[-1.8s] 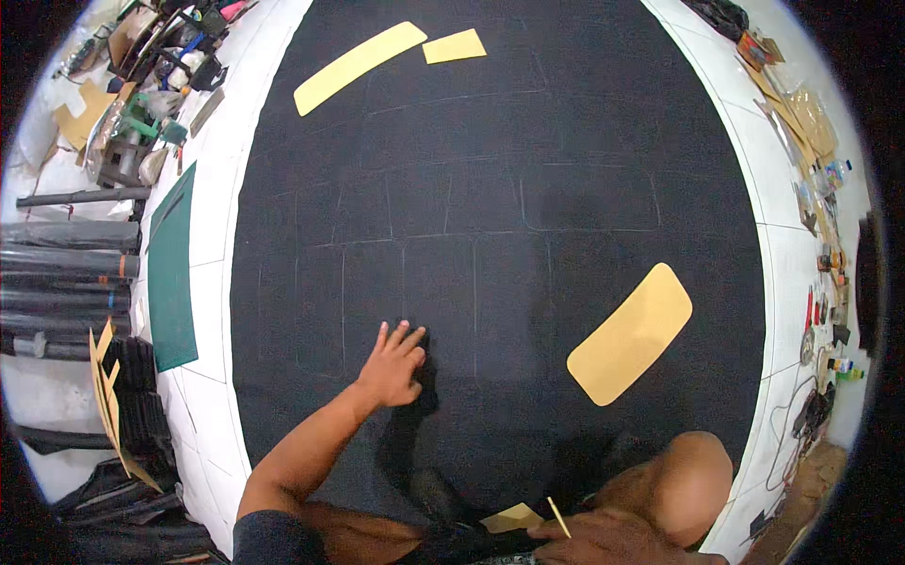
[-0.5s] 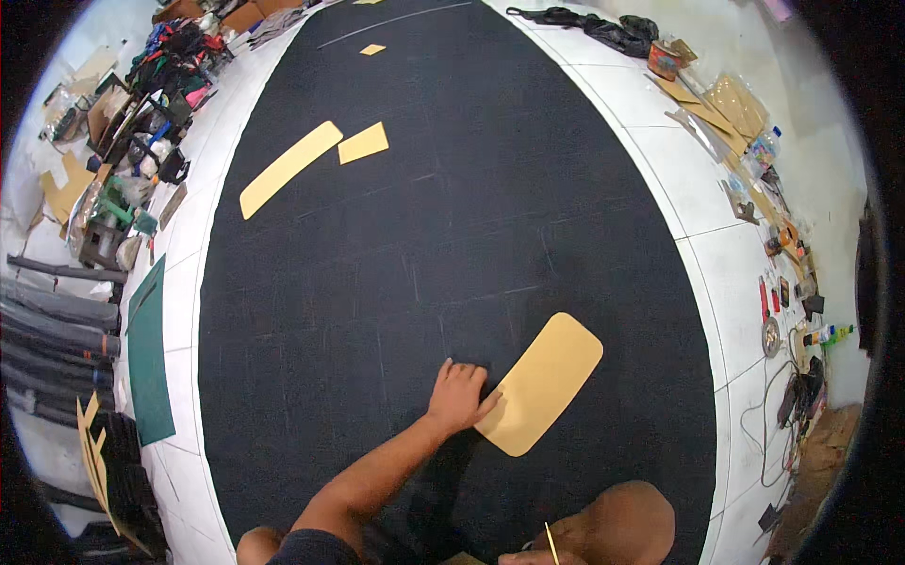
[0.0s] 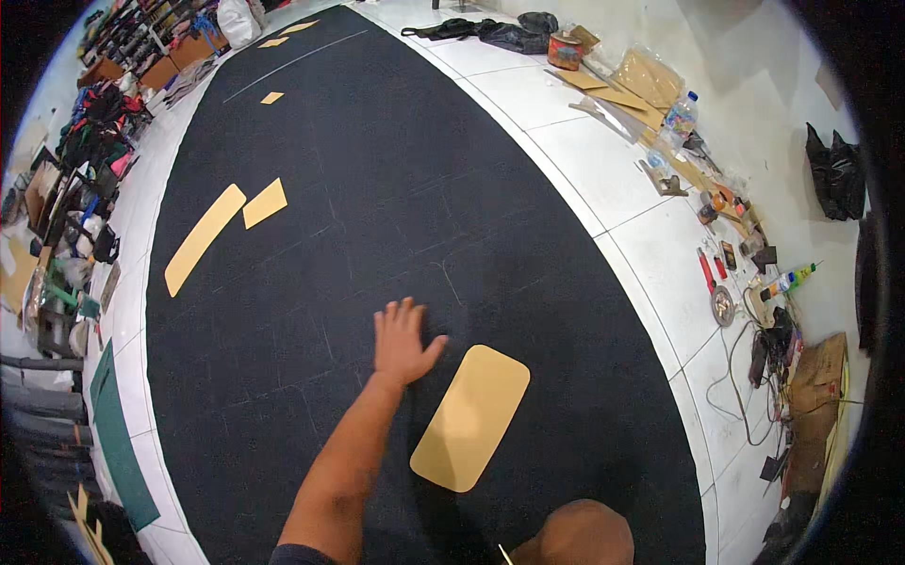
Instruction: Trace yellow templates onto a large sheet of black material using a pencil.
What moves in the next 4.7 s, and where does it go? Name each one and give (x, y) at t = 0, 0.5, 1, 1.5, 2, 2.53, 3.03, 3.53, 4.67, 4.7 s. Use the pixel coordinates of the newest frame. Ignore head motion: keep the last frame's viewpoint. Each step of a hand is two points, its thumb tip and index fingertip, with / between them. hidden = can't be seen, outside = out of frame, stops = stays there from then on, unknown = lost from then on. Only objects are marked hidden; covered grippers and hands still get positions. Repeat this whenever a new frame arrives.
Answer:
rounded rectangular yellow template: (471, 417) (471, 424) (475, 396) stops
thin yellow pencil: (505, 555) (519, 469) (524, 424) (531, 420) stops
left hand: (442, 340)/(418, 312) (464, 462)/(467, 419) (453, 409)/(438, 375) (447, 410)/(431, 367) unknown
right hand: outside (718, 463)/(692, 461) (505, 449)/(510, 432) (510, 443)/(517, 425) stops

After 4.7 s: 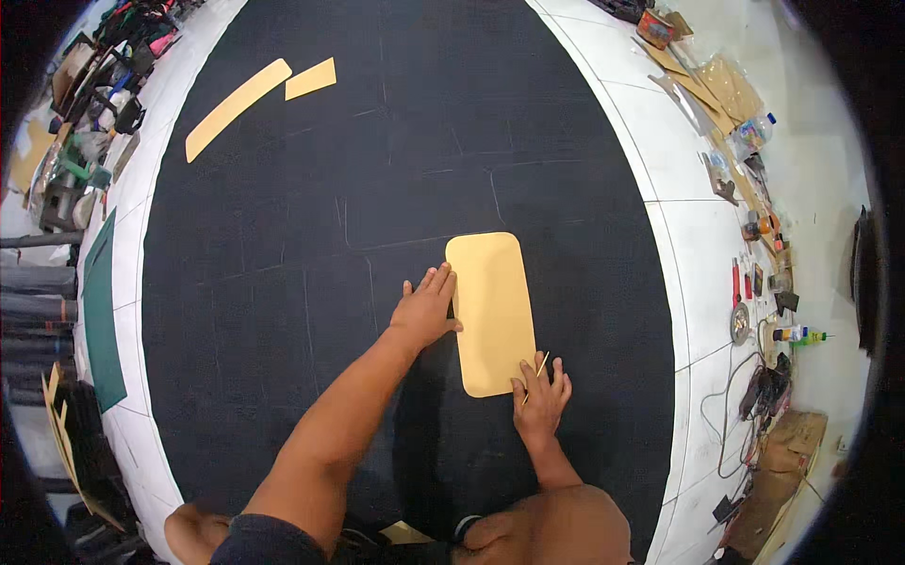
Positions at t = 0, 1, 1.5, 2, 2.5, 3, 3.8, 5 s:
thin yellow pencil: (539, 370) (542, 370) (542, 370) (543, 296) (458, 260) (482, 236) hidden hidden
right hand: (516, 382)/(525, 364) (518, 381)/(527, 363) (517, 382)/(527, 364) (533, 289)/(535, 271) (455, 255)/(456, 254) (475, 232)/(479, 231) (525, 268)/(528, 266) (484, 404)/(486, 397)

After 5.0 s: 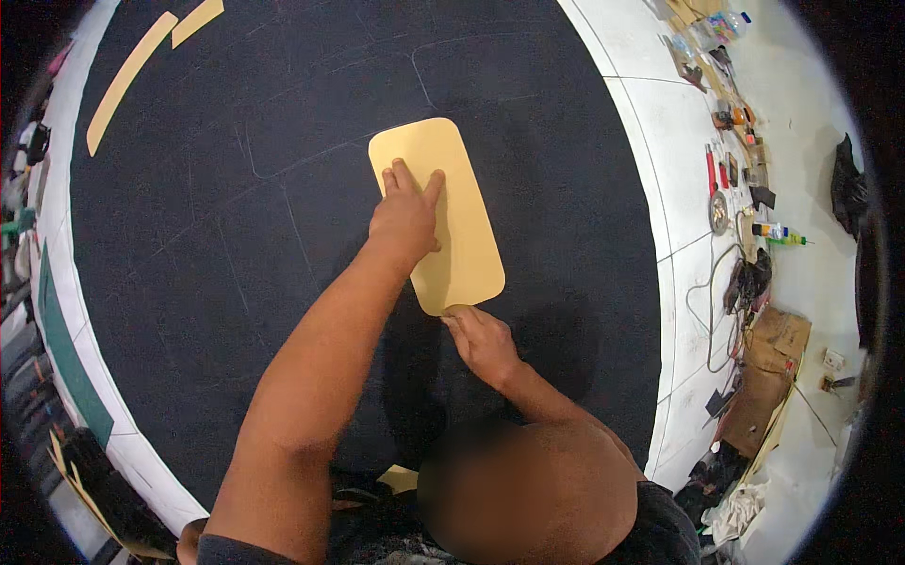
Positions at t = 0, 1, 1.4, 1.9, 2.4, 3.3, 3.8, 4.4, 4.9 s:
rounded rectangular yellow template: (441, 216) (441, 216) (441, 216) (441, 216) (441, 216) (441, 216) (390, 257) (407, 258) (442, 231)
thin yellow pencil: hidden hidden (516, 284) (474, 196) (456, 117) (505, 190) (529, 232) hidden hidden
left hand: (430, 251)/(437, 171) (428, 249)/(434, 172) (428, 251)/(435, 172) (424, 252)/(429, 175) (431, 253)/(435, 176) (430, 253)/(426, 191) (388, 310)/(366, 273) (382, 278)/(377, 263) (425, 268)/(428, 245)
right hand: (448, 322)/(449, 313) (457, 323)/(460, 314) (511, 288)/(512, 283) (474, 197)/(474, 192) (453, 118)/(455, 118) (370, 153)/(373, 151) (517, 243)/(501, 238) (449, 352)/(456, 331) (509, 421)/(513, 413)

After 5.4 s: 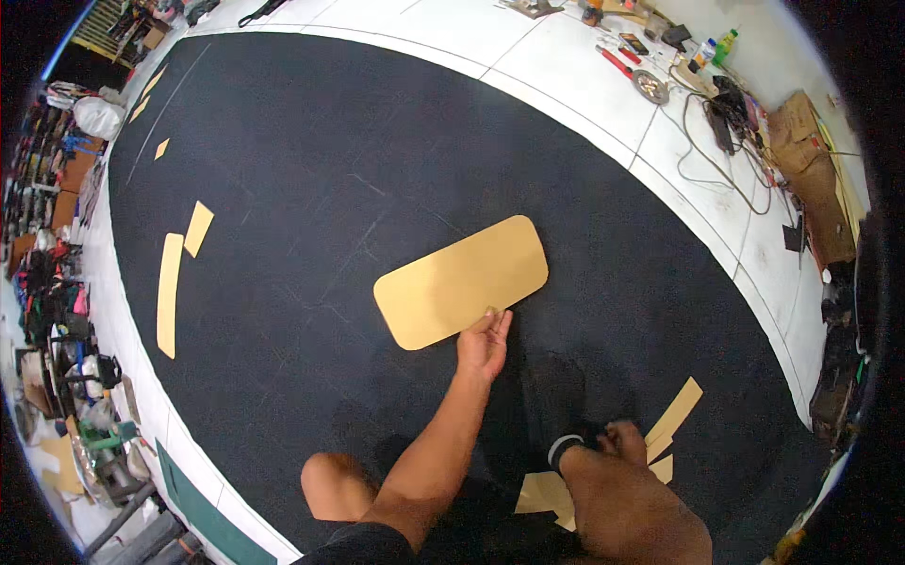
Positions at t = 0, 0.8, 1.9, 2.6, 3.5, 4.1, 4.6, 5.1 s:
rounded rectangular yellow template: (461, 282) (391, 286) (325, 330) (328, 324) (338, 323) (331, 334) (348, 321) (261, 284)
small yellow trapezoid template: (542, 493) (542, 493) (601, 444) (629, 393) (601, 443) stops
left hand: (481, 311)/(478, 302) (374, 306)/(382, 294) (311, 345)/(303, 340) (312, 338)/(306, 333) (314, 344)/(312, 341) (321, 346)/(318, 343) (331, 341)/(325, 337) (249, 309)/(242, 310)
right hand: (603, 432)/(606, 426) (590, 465)/(593, 451) (620, 441)/(625, 435) (648, 402)/(650, 406) (607, 466)/(615, 461) (630, 424)/(637, 427) (612, 374)/(620, 371) (611, 371)/(619, 368)

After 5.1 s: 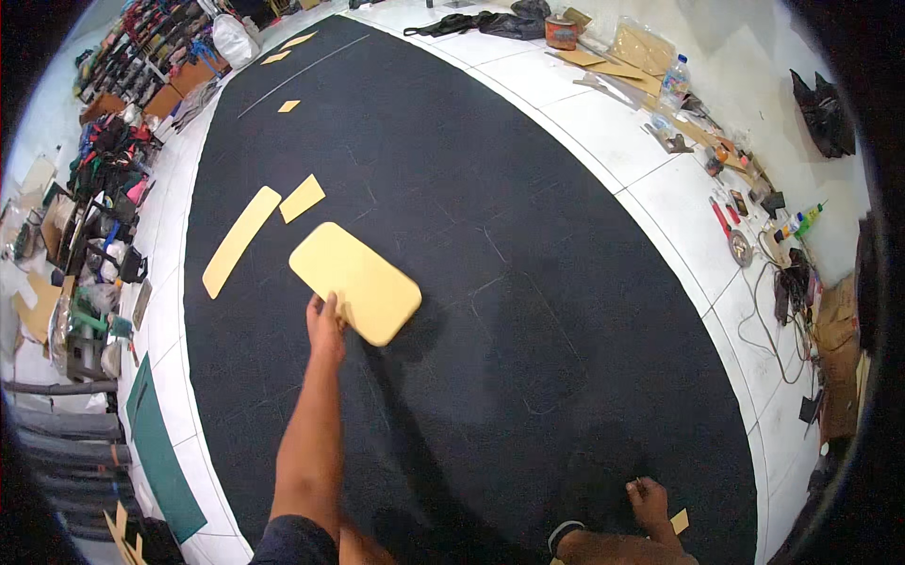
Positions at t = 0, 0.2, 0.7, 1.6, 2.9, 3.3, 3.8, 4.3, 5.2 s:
rounded rectangular yellow template: (355, 282) (343, 252) (359, 252) stops
thin yellow pencil: hidden hidden hidden hidden (642, 564) (647, 560) hidden hidden (633, 492)
long wide yellow strip template: (679, 523) (679, 523) (679, 523) (679, 523) (636, 546) (636, 549) (663, 505) (617, 411) (617, 411)
large yellow trapezoid template: outside outside outside outside outside outside (671, 554) (684, 420) (696, 474)
left hand: (337, 299)/(326, 296) (350, 319)/(333, 313) (446, 382)/(424, 364) unknown
right hand: (628, 488)/(634, 487) (624, 492)/(631, 493) (631, 506)/(633, 509) (645, 522)/(645, 526) (631, 553)/outside (629, 550)/(632, 559) (669, 505)/(678, 502) (665, 400)/(676, 387) (615, 503)/(652, 490)

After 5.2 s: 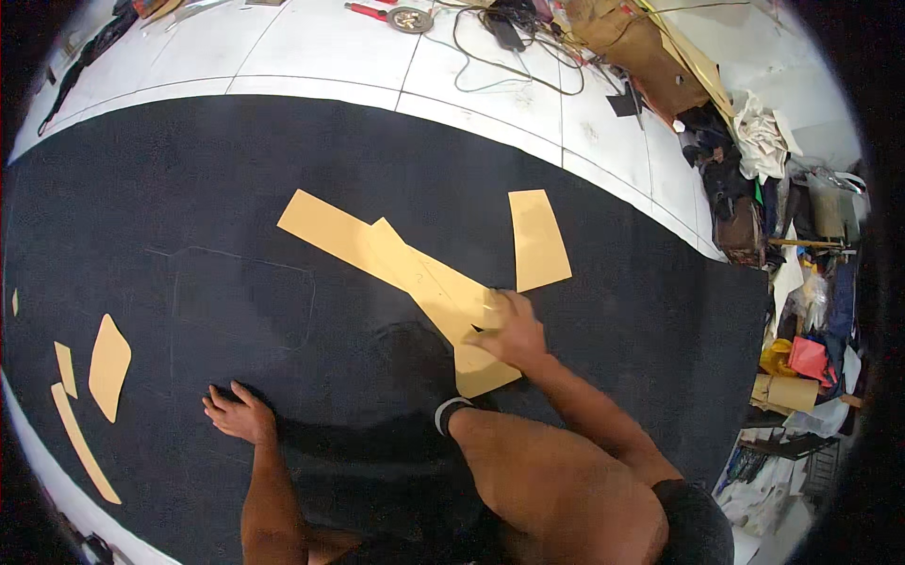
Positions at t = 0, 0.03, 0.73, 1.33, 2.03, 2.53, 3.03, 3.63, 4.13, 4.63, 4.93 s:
thin yellow pencil: (486, 309) (484, 308) (537, 302) hidden hidden hidden (570, 486) hidden hidden hidden hidden
small yellow trapezoid template: (484, 371) (484, 371) (484, 371) (484, 371) (485, 371) (554, 357) (561, 358) (561, 358) (561, 358) hidden hidden
long wide yellow strip template: (392, 258) (392, 258) (429, 253) (518, 277) stops
narrow yellow strip template: (423, 282) (423, 282) (500, 272) (434, 281) (434, 281) (434, 281) (434, 281) (493, 294) (467, 283) (506, 298) (506, 298)
stack of yellow rectangular templates: hidden hidden hidden hidden hidden (565, 494) (539, 514) (525, 521) (547, 495) (616, 338) (501, 290)
left hand: (232, 383)/(209, 387) (231, 383)/(208, 387) (232, 382)/(208, 386) (229, 383)/(206, 387) (229, 382)/(205, 385) (277, 341)/(253, 324) (497, 372)/(511, 343) (486, 357)/(485, 304) (468, 332)/(456, 306) (502, 357)/(497, 345) (483, 339)/(483, 326)
right hand: (480, 332)/(505, 289) (466, 340)/(493, 291) (525, 314)/(528, 309) (475, 309)/(487, 295) (474, 369)/(489, 317) (547, 355)/(565, 330) (554, 484)/(571, 486) (513, 514)/(528, 519) (538, 496)/(542, 493) (594, 334)/(589, 321) (485, 285)/(484, 257)

